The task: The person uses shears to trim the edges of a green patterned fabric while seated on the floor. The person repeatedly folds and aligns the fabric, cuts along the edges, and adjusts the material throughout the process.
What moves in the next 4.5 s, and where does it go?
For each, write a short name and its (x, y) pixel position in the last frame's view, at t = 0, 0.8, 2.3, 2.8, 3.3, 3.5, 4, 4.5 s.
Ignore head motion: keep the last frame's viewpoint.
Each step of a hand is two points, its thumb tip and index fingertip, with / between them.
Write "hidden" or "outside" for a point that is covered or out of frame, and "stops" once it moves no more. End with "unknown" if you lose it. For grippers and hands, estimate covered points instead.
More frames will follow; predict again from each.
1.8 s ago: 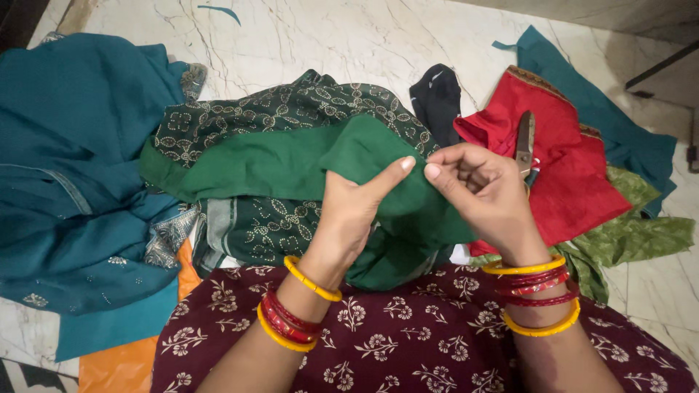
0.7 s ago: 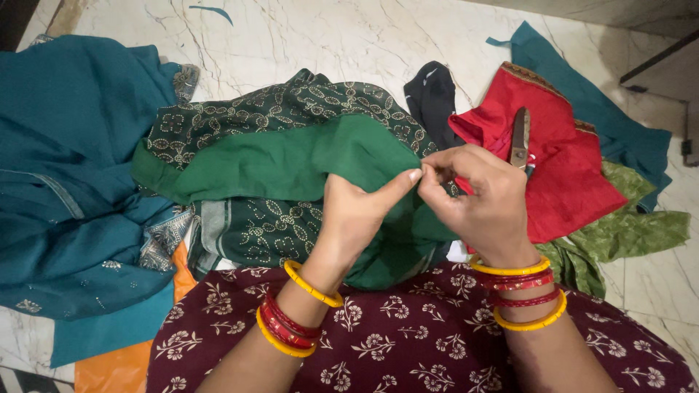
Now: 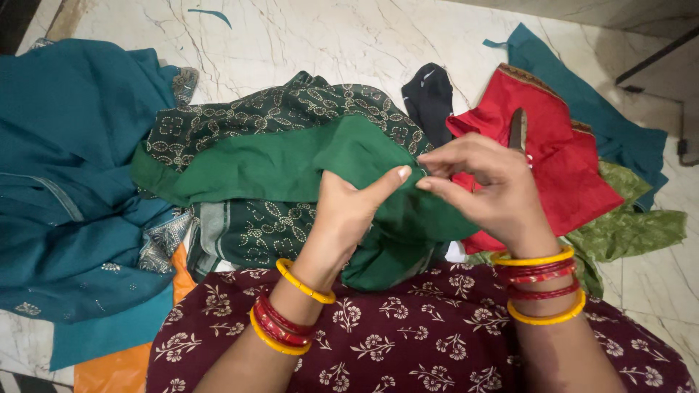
left hand: (403, 172)/(393, 162) (411, 181)/(401, 171) (388, 153)/(383, 174) (398, 173)/(392, 176) (398, 171)/(390, 175) (403, 172)/(374, 201) (405, 170)/(375, 205) (394, 166)/(380, 184)
right hand: (429, 184)/(429, 159) (438, 161)/(443, 165) (429, 164)/(435, 161) (431, 175)/(441, 177) (427, 172)/(425, 169) (421, 176)/(420, 168) (421, 176)/(427, 166) (446, 163)/(450, 164)

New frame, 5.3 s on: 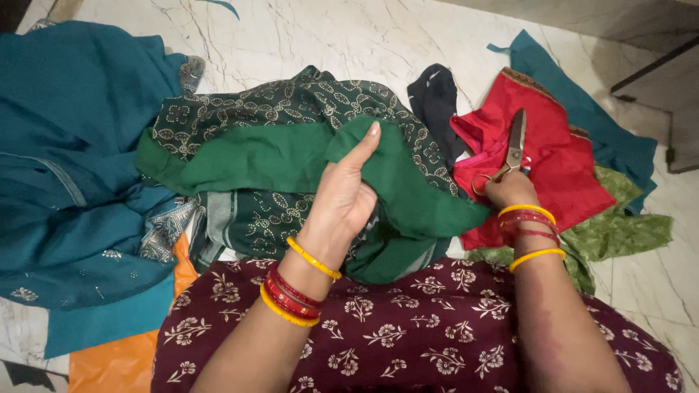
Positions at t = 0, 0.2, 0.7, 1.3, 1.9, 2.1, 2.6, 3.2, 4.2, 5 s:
brass-handled shears: (513, 156) (515, 159) (464, 178) (410, 219) (416, 213) (417, 212) (420, 203) (554, 161) (559, 165) (559, 165)
left hand: (374, 132)/(378, 128) (374, 131)/(379, 132) (363, 124)/(367, 120) (370, 127)/(371, 114) (374, 128)/(374, 118) (381, 131)/(380, 117) (390, 137)/(387, 131) (396, 134)/(397, 124) (392, 144)/(369, 145) (413, 162)/(411, 162)
right hand: (487, 185)/(497, 186) (496, 169)/(493, 167) (477, 224)/(470, 233) (456, 262)/(428, 276) (461, 266)/(429, 277) (461, 264)/(429, 273) (446, 259)/(427, 266) (531, 175)/(534, 192) (456, 148)/(448, 155) (451, 148)/(451, 155)

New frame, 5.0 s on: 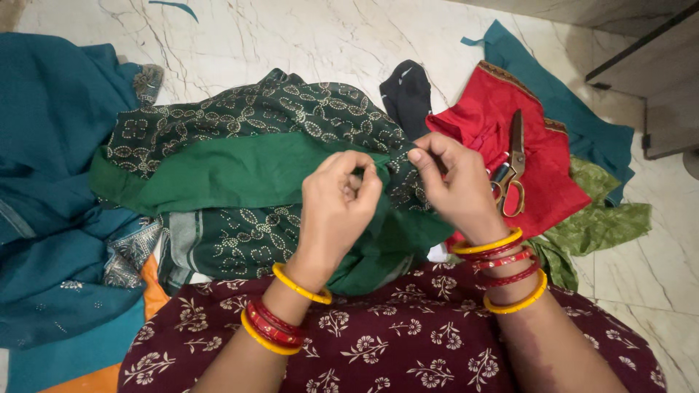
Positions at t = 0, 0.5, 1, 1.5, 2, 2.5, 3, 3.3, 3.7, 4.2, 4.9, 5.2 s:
left hand: (374, 170)/(372, 170) (364, 159)/(367, 164) (370, 166)/(369, 160) (378, 170)/(375, 166) (381, 173)/(377, 165) (379, 172)/(375, 162) (382, 173)/(379, 163) (381, 175)/(378, 163) (380, 176)/(376, 162) (376, 171)/(374, 160) (377, 177)/(376, 164) (379, 178)/(379, 164)
right hand: (412, 153)/(413, 160) (411, 152)/(411, 157) (402, 164)/(402, 152) (386, 176)/(389, 165) (392, 172)/(396, 164) (395, 171)/(398, 159) (413, 147)/(408, 148) (396, 175)/(394, 158) (392, 174)/(397, 169) (389, 177)/(390, 160) (390, 175)/(394, 173) (398, 163)/(400, 169)

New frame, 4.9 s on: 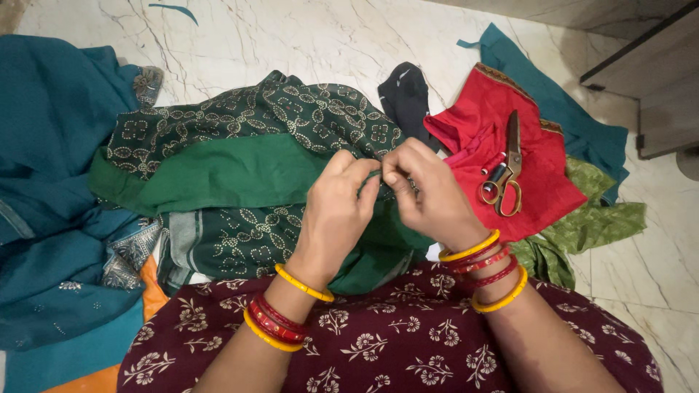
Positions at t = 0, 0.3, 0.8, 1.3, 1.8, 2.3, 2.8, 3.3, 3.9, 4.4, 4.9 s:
green patterned fabric with plain green strip: (274, 175) (275, 175) (276, 176) (277, 176) (277, 175) (276, 180) (277, 184) (275, 185) (276, 186) (270, 186) (307, 184)
left hand: (376, 178)/(376, 165) (379, 178)/(379, 165) (389, 182)/(383, 171) (380, 177)/(378, 166) (385, 178)/(385, 165) (369, 173)/(365, 165) (370, 167)/(367, 160) (377, 177)/(377, 170) (376, 180)/(375, 171) (344, 165)/(345, 159) (322, 134)/(319, 134)
right hand: (390, 175)/(393, 173) (397, 163)/(399, 170) (414, 148)/(411, 152) (402, 172)/(402, 165) (405, 161)/(413, 166) (472, 128)/(484, 132) (463, 141)/(478, 129) (401, 182)/(393, 184) (412, 151)/(402, 153) (528, 120)/(535, 116) (397, 168)/(410, 148)

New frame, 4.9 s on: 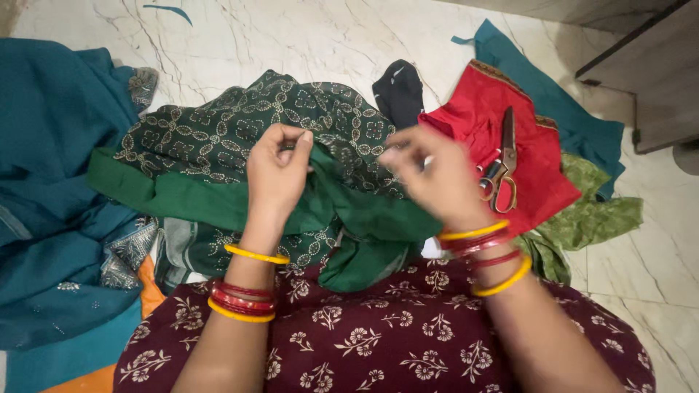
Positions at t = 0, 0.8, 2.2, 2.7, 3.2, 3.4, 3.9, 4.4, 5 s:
green patterned fabric with plain green strip: (300, 183) (307, 186) (268, 183) (287, 185) (286, 184) (289, 182) (294, 181) (290, 182) (288, 182)
left hand: (314, 134)/(312, 135) (295, 183)/(286, 178) (332, 169)/(320, 155) (373, 194)/(360, 186) (373, 181)/(366, 182) (373, 184)/(368, 183) (336, 170)/(340, 171) (370, 175)/(361, 173) (367, 176)/(359, 172)
right hand: (389, 167)/(402, 147) (403, 152)/(404, 147) (495, 135)/(476, 143) (420, 243)/(409, 245) (377, 182)/(370, 160) (389, 158)/(390, 151) (425, 133)/(429, 134) (424, 131)/(425, 126) (377, 170)/(375, 159)

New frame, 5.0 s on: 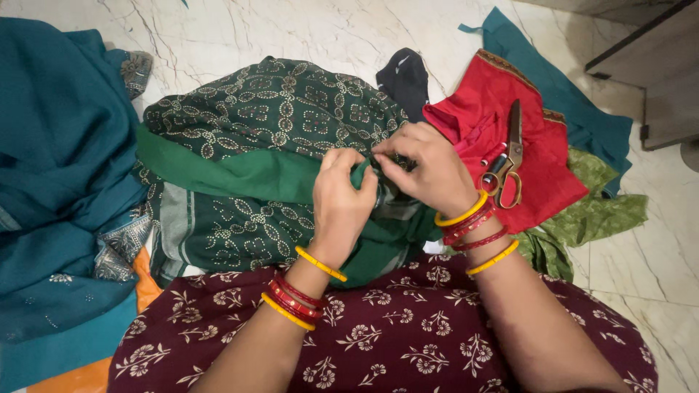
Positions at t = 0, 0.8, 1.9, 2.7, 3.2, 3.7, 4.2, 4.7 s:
left hand: (370, 169)/(362, 164) (372, 169)/(361, 166) (369, 156)/(368, 152) (365, 149)/(369, 149) (369, 151)/(370, 153) (373, 153)/(375, 153) (379, 160)/(375, 153) (375, 165)/(367, 159)
right hand: (380, 162)/(379, 151) (388, 159)/(391, 151) (385, 159)/(380, 138) (380, 157)/(377, 146) (383, 153)/(387, 148) (389, 149)/(390, 151) (391, 149)/(392, 149) (395, 146)/(396, 145)

